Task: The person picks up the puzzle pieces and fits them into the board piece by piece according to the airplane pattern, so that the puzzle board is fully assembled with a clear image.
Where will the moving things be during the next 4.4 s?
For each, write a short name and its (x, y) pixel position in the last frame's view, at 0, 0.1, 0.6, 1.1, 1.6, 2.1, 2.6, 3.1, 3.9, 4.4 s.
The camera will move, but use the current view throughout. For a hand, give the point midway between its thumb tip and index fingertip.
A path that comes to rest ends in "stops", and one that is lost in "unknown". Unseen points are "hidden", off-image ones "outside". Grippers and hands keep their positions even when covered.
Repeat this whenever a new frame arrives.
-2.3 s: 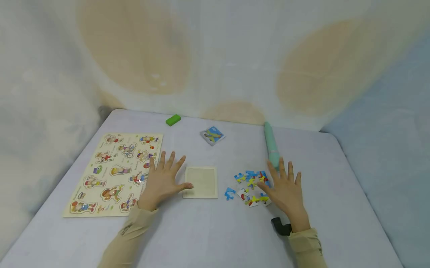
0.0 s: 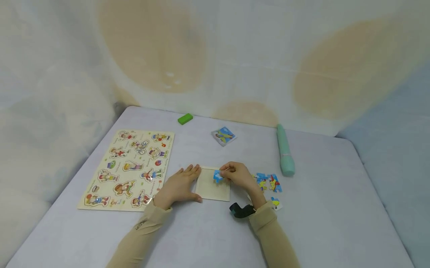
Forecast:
blue sky corner puzzle piece: (218, 176) (214, 176) (206, 175) stops
blue cloud edge puzzle piece: (261, 177) (261, 177) (261, 177) (261, 177) (261, 177) (261, 177) (261, 174) (260, 173) (229, 171) (214, 173)
right hand: (221, 172) (216, 171) (210, 171) (207, 173) (208, 173) (212, 169) (259, 174) (258, 173) (233, 167) (215, 169)

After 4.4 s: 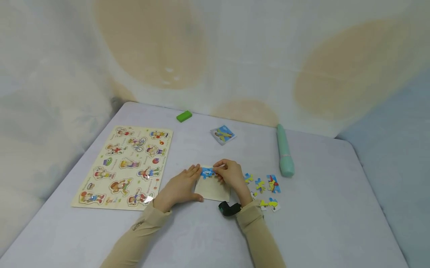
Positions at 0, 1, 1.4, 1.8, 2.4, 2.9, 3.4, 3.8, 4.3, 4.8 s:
red airplane tail corner puzzle piece: (271, 179) (271, 179) (270, 179) (269, 178) (268, 177) (271, 172) (248, 169) (229, 174) (224, 176) (224, 176)
right hand: (214, 169) (220, 172) (256, 168) (270, 177) (269, 178) (268, 172) (248, 167) (231, 169) (226, 171) (227, 172)

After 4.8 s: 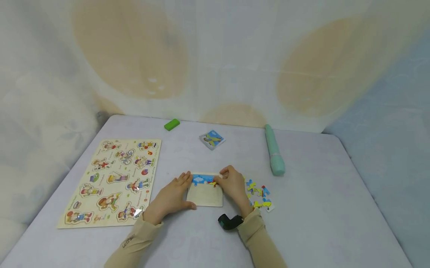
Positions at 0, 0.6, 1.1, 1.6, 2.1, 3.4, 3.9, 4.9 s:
blue and yellow airplane nose puzzle piece: (239, 180) (239, 180) (239, 179) (238, 177) (226, 173) (195, 187) stops
right hand: (218, 176) (238, 167) (241, 179) (241, 178) (229, 170) (199, 185) (228, 172) (249, 181)

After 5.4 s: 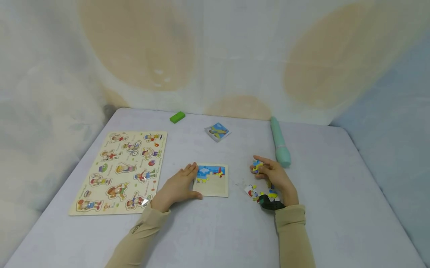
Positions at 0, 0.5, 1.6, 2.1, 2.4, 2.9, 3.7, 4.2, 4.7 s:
yellow fuselage center puzzle piece: (257, 166) (240, 161) (214, 180) stops
right hand: (257, 162) (242, 161) (214, 175) (213, 176) (215, 178) (217, 177) (269, 168) (274, 178) (272, 182)

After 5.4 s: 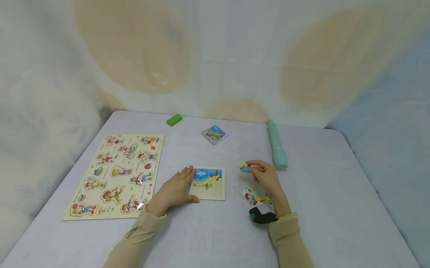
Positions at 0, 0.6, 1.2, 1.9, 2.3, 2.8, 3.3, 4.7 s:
blue edge puzzle piece with red tip: (245, 167) (218, 182) stops
white corner puzzle piece with red engine: (247, 194) (247, 194) (247, 194) (247, 194) (247, 194) (247, 194) (247, 194) (238, 173)
right hand: (247, 167) (221, 177) (222, 179) (219, 177) (215, 180) (217, 180) (237, 181) (241, 172)

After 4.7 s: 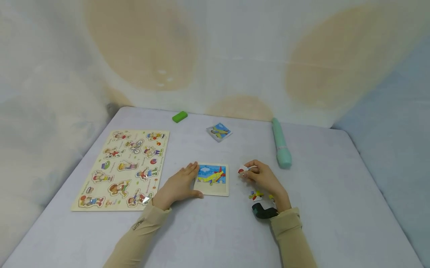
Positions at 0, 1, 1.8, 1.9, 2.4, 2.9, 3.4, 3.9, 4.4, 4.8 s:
white corner puzzle piece with red engine: (243, 170) (204, 188) stops
white puzzle piece with yellow wing: (257, 195) (257, 195) (257, 195) (257, 195) (256, 195) (258, 195) (255, 194) (246, 176) (216, 181) (212, 184)
right hand: (245, 170) (203, 181) (234, 170) (242, 172) (258, 191) (259, 195) (257, 192) (249, 174) (220, 181) (215, 185)

